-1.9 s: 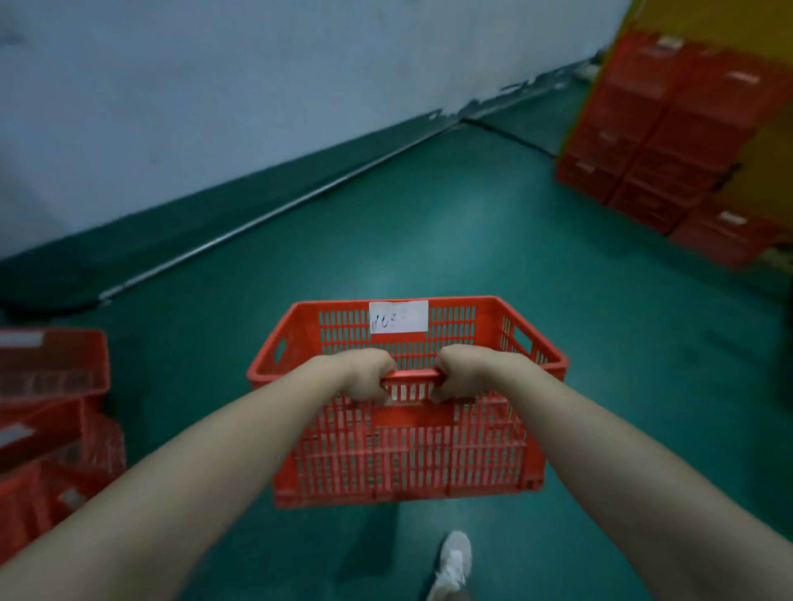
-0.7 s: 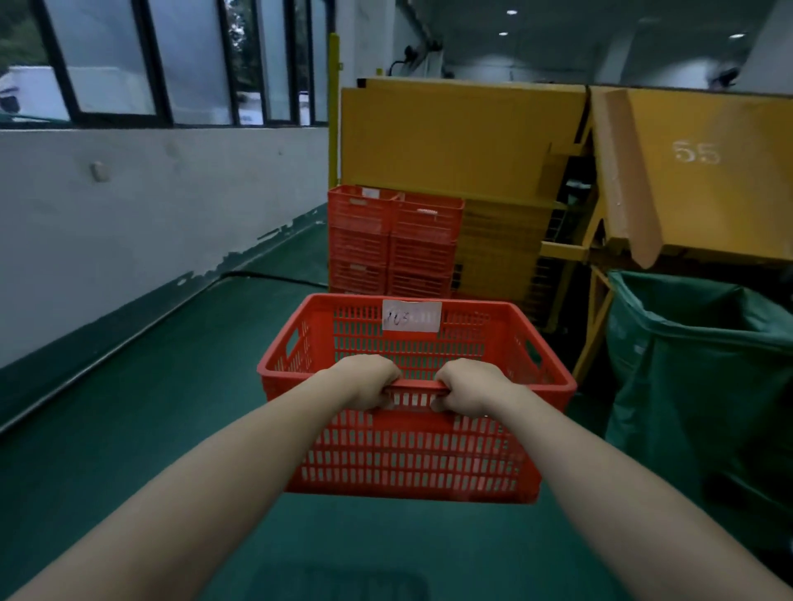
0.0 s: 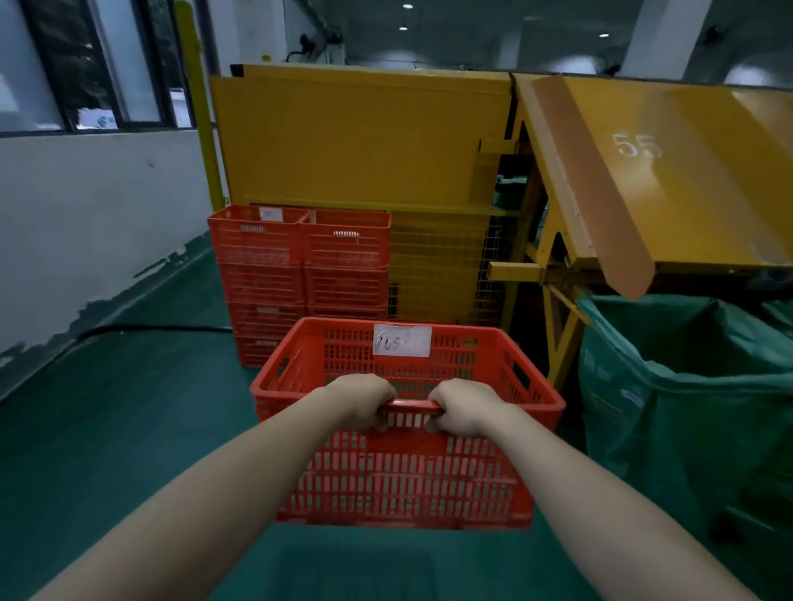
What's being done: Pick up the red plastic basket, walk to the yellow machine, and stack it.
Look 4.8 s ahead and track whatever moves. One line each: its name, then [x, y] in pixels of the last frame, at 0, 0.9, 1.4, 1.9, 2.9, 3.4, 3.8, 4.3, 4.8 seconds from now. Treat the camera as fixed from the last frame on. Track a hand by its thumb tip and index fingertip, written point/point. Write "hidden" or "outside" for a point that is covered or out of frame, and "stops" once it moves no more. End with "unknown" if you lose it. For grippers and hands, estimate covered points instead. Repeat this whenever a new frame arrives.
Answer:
red plastic basket: [406, 419] [430, 211] [444, 195] [442, 245] [424, 308] [424, 307] [424, 307] [421, 294] [421, 294]
left hand: [384, 423]/[387, 410] [416, 221]/[417, 221] [432, 205]/[435, 206] [435, 253]/[436, 255] [419, 315]/[420, 314] [419, 317]/[417, 315] [426, 308]/[418, 316] [422, 283]/[421, 286] [441, 237]/[443, 240]
right hand: [425, 427]/[432, 419] [436, 223]/[443, 224] [449, 206]/[451, 207] [449, 254]/[449, 255] [429, 316]/[432, 316] [429, 316]/[432, 316] [427, 317]/[429, 316] [434, 287]/[430, 283] [450, 239]/[452, 236]

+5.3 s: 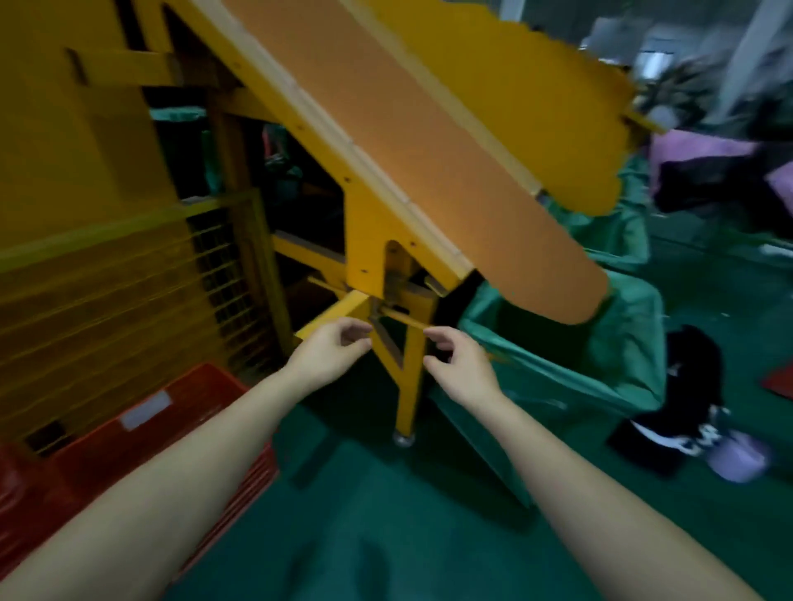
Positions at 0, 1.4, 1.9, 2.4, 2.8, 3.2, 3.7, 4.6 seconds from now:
left hand: [372, 339]/[374, 328] outside unknown

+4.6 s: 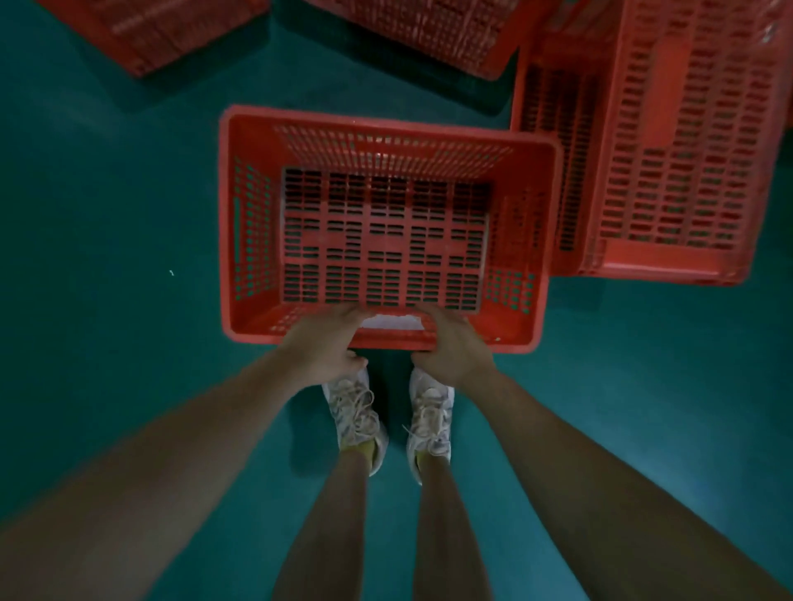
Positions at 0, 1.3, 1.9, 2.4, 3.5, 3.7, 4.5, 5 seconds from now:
red plastic basket: [388, 230] [360, 319] outside hidden hidden hidden hidden hidden
left hand: [368, 358]/[379, 305] [315, 388]/[297, 385] unknown
right hand: [414, 357]/[411, 312] [396, 373]/[400, 352] unknown

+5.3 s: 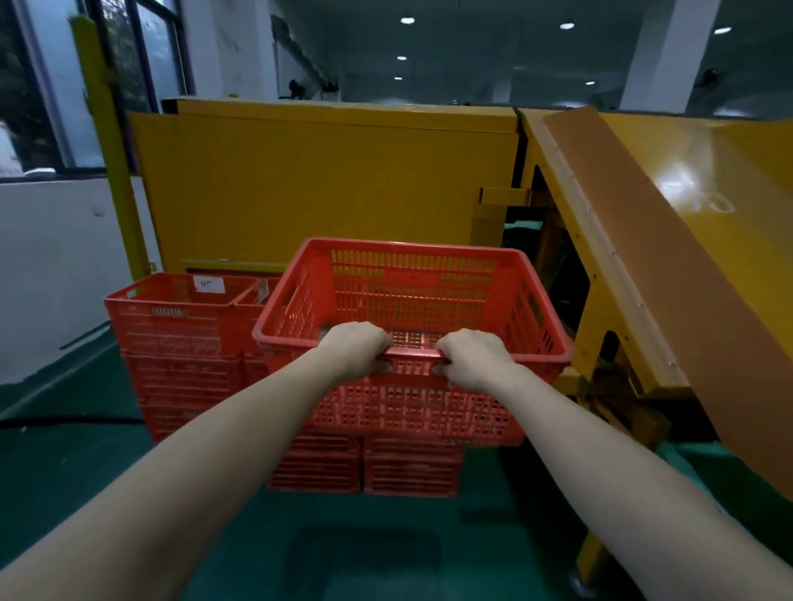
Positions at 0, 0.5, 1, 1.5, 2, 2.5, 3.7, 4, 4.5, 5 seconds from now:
red plastic basket: [413, 342] [449, 287] [438, 292] [423, 329] [415, 351] [415, 355] [429, 336] [429, 336] hidden hidden
left hand: [391, 365]/[379, 356] [431, 310]/[423, 307] [426, 309]/[422, 307] [415, 345]/[412, 344] [408, 371]/[402, 372] [408, 376]/[402, 377] [385, 285]/[377, 276] [358, 281]/[344, 273] [274, 347]/[244, 341] outside
right hand: [431, 366]/[444, 362] [459, 311]/[470, 309] [447, 311]/[455, 308] [433, 344]/[436, 345] [425, 371]/[430, 372] [427, 377]/[433, 379] [402, 280]/[400, 269] [377, 274]/[370, 261] [289, 328]/[263, 312] outside

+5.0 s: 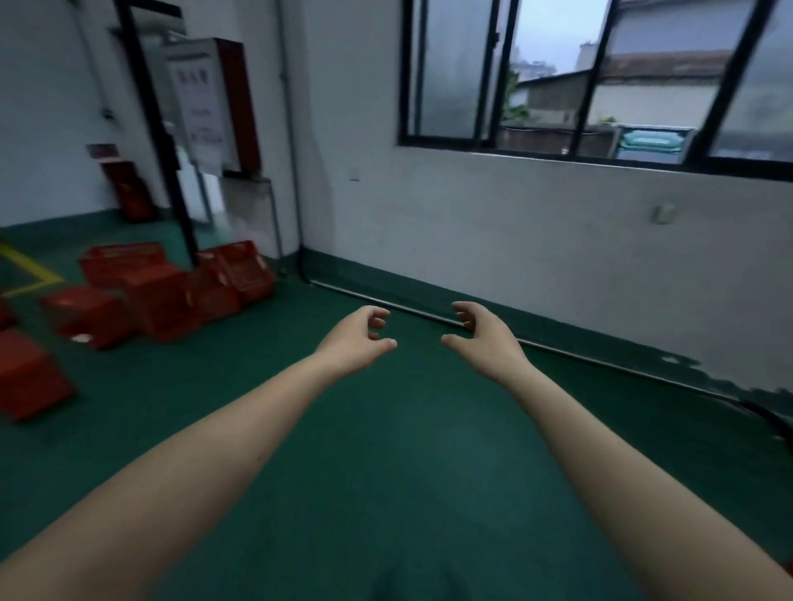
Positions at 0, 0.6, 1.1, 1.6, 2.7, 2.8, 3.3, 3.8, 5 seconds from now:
red plastic basket: [27, 374] [27, 374] [27, 374] [27, 374] [27, 374] [27, 374] [27, 374] [27, 374] [39, 363]
left hand: [397, 342]/[389, 314] [197, 294]/[186, 278] [127, 270]/[109, 260] [40, 257]/[16, 254] outside outside outside outside outside
right hand: [444, 336]/[453, 303] [234, 280]/[237, 255] [158, 251]/[152, 235] [60, 237]/[54, 225] outside outside outside outside outside

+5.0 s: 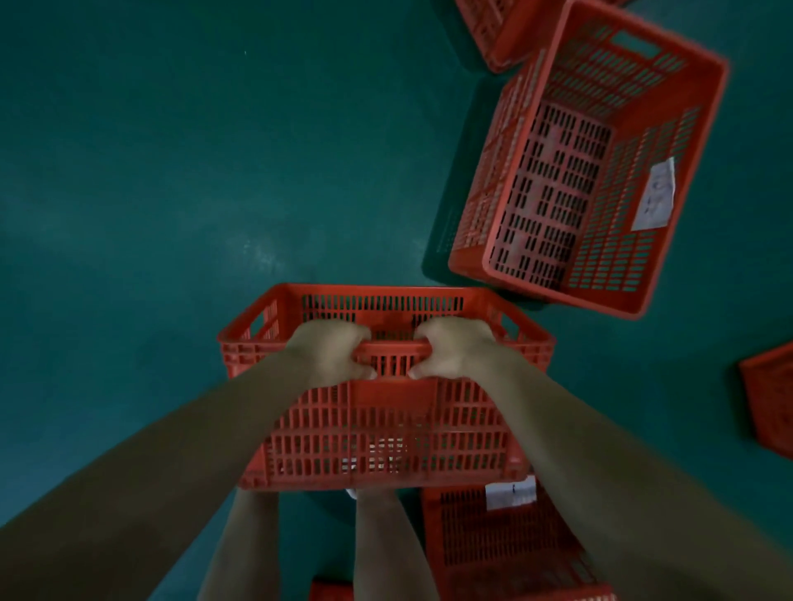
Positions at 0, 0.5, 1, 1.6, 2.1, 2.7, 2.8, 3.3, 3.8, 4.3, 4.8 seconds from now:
red plastic basket: [387, 382] [372, 396] [107, 369] hidden hidden hidden hidden hidden hidden hidden hidden
left hand: [378, 369]/[366, 350] [341, 441]/[322, 435] outside unknown
right hand: [408, 371]/[414, 350] [384, 450]/[394, 435] outside unknown

